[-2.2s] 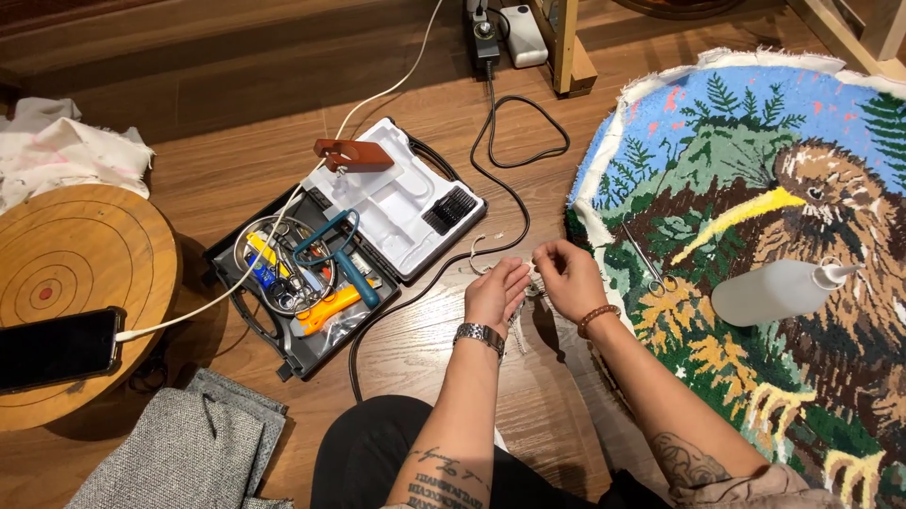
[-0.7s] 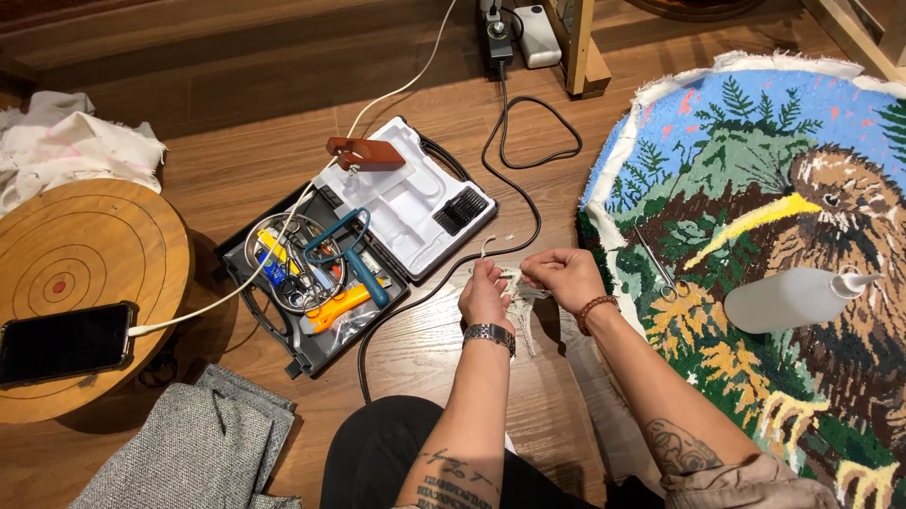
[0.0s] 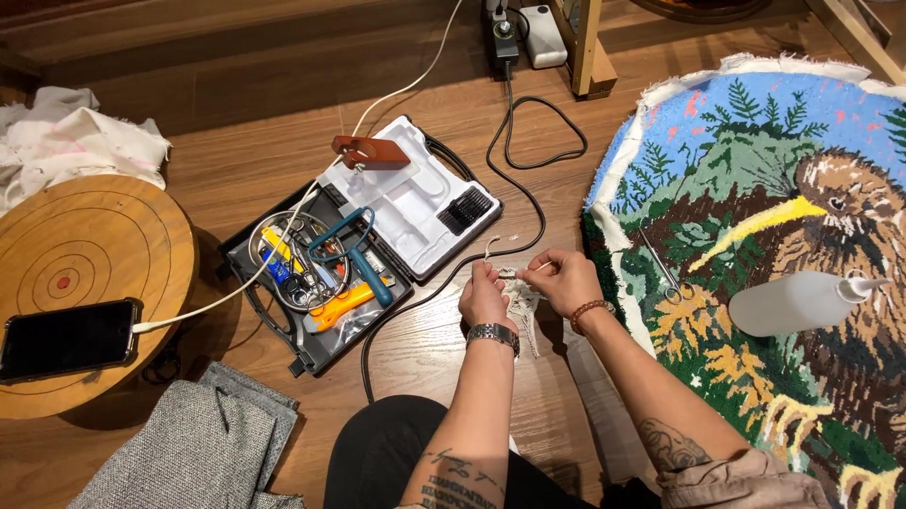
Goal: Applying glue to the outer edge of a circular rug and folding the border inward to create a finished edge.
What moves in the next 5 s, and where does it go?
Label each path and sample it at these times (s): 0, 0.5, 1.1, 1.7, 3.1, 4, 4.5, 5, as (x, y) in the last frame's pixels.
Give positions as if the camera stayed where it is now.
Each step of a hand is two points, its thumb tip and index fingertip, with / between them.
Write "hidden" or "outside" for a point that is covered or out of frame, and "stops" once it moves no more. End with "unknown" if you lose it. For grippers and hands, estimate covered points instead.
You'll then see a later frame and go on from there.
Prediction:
translucent glue squeeze bottle: (794, 304) (794, 304) (794, 304) (794, 304) (794, 304) (794, 304) (789, 306) (721, 325)
small white fabric scrap: (511, 273) (516, 274) (526, 275) (534, 279) (523, 276) hidden hidden hidden
left hand: (480, 261)/(490, 266) (501, 271)/(494, 267) (505, 277)/(513, 275) (499, 283)/(507, 283) (491, 269)/(488, 266) (662, 344)/(629, 314) (654, 346)/(623, 335) (615, 340)/(603, 316)
right hand: (527, 281)/(530, 276) (534, 283)/(527, 273) (555, 271)/(545, 258) (576, 293)/(563, 278) (540, 282)/(537, 258) (752, 338)/(822, 322) (747, 324)/(807, 302) (704, 365)/(729, 305)

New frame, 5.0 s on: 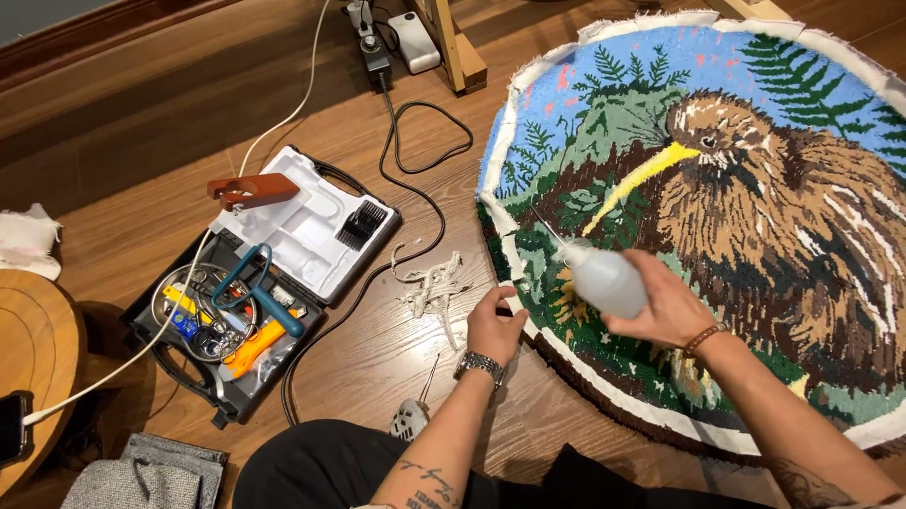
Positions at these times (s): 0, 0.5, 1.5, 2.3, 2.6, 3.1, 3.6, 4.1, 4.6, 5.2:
translucent glue squeeze bottle: (606, 280) (577, 282) (562, 275) (564, 278) (561, 283) (568, 287) (569, 295) (575, 299) (577, 303) (584, 313)
left hand: (525, 315)/(513, 295) (512, 307)/(496, 291) (509, 312)/(504, 299) (504, 314)/(500, 300) (503, 314)/(501, 300) (501, 314)/(498, 299) stops
right hand: (602, 320)/(618, 259) (605, 305)/(582, 249) (595, 295)/(566, 247) (596, 297)/(571, 251) (596, 299)/(566, 255) (601, 302)/(575, 257) (606, 308)/(573, 265) (612, 311)/(578, 267) (614, 316)/(579, 272) (622, 329)/(586, 285)

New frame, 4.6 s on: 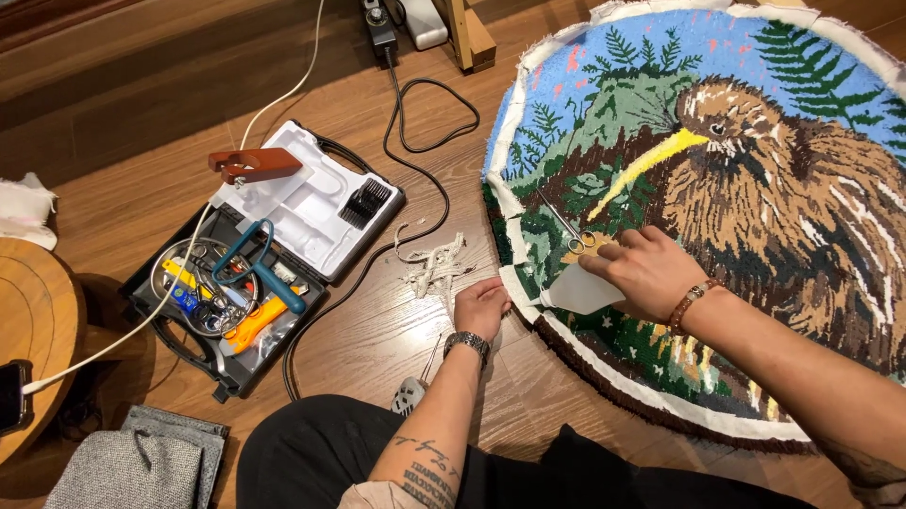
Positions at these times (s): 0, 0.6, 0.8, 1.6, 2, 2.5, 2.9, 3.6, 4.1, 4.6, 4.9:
translucent glue squeeze bottle: (583, 288) (590, 298) (594, 295) (564, 262) (566, 261) (584, 274) (593, 290) (629, 304) (647, 320) (634, 276) (655, 244)
left hand: (502, 296)/(500, 283) (501, 296)/(498, 282) (501, 296)/(498, 283) (502, 296)/(498, 281) (501, 297)/(498, 279) (500, 298)/(497, 280) (499, 297)/(496, 281) (500, 295)/(500, 280) (492, 284)/(499, 275) (498, 288)/(500, 281) (483, 297)/(487, 286)
right hand: (620, 302)/(586, 257) (627, 315)/(593, 270) (631, 313)/(598, 267) (597, 280)/(572, 230) (599, 281)/(572, 230) (612, 296)/(596, 242) (620, 314)/(601, 263) (648, 338)/(635, 278) (648, 337)/(641, 288) (624, 304)/(642, 255) (630, 256)/(674, 232)

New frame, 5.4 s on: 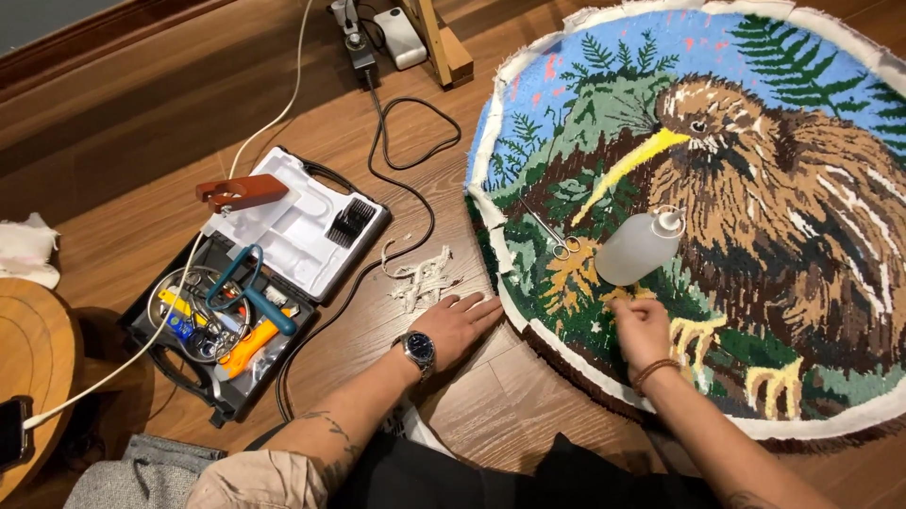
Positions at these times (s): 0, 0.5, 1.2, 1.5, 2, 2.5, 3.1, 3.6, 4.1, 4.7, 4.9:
left hand: (466, 330)/(499, 307) (486, 325)/(517, 293) (482, 327)/(506, 291) (480, 338)/(508, 293) (484, 344)/(515, 290) (489, 346)/(516, 292) (489, 340)/(511, 284) (490, 342)/(515, 284) (501, 269)/(512, 259) (480, 273)/(482, 270) (481, 276)/(482, 271)
right hand: (614, 304)/(627, 309) (497, 357)/(506, 318) (483, 355)/(507, 306) (492, 358)/(520, 305) (506, 369)/(520, 310) (503, 366)/(519, 297) (504, 373)/(515, 303) (506, 355)/(519, 300) (498, 333)/(504, 285) (492, 336)/(503, 280) (488, 339)/(503, 279)

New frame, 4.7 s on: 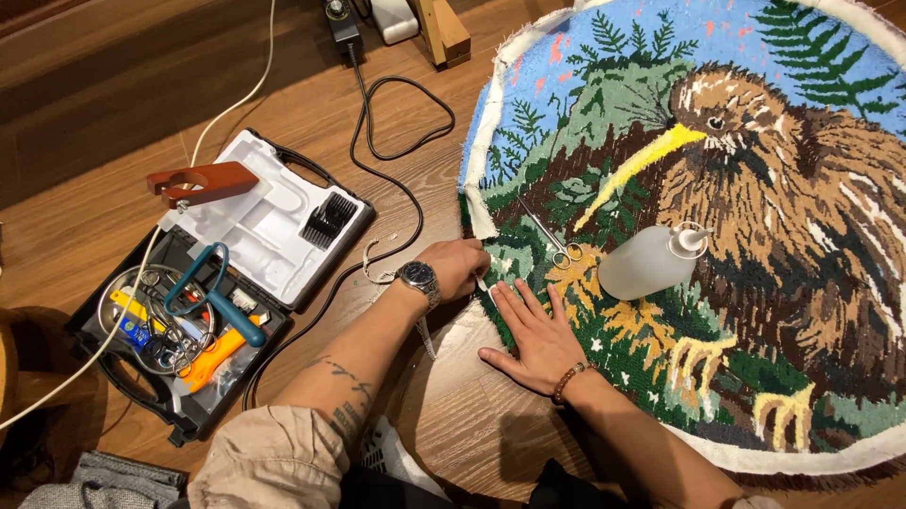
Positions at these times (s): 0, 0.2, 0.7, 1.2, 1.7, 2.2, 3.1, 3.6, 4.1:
left hand: (468, 281)/(470, 278) (469, 285)/(470, 280) (476, 286)/(466, 281) (490, 283)/(466, 293) (476, 296)/(475, 305) (474, 294)/(472, 301) (482, 294)/(473, 298) (476, 291)/(475, 293) (473, 286)/(478, 301)
right hand: (479, 353)/(492, 291) (475, 356)/(492, 290) (475, 358)/(491, 284) (471, 364)/(487, 287) (468, 367)/(484, 288) (466, 349)/(479, 278) (496, 354)/(516, 276) (468, 348)/(479, 276) (471, 352)/(482, 274)

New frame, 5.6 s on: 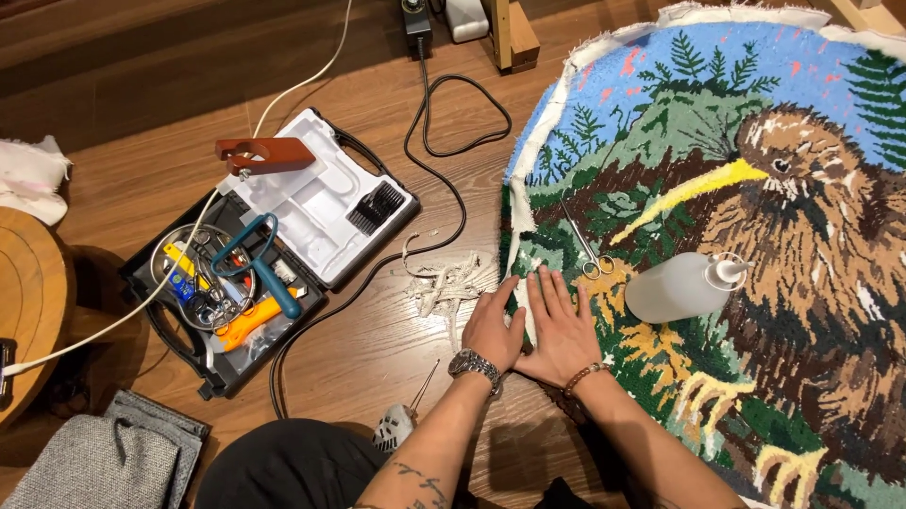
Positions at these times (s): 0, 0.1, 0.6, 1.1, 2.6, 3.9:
left hand: (519, 309)/(515, 278) (520, 308)/(515, 277) (505, 282)/(467, 244) (501, 282)/(466, 248) (562, 317)/(537, 262) (501, 267)/(493, 239)
right hand: (505, 353)/(530, 275) (507, 352)/(534, 274) (489, 351)/(506, 281) (483, 356)/(507, 280) (506, 352)/(508, 297) (478, 363)/(498, 288)

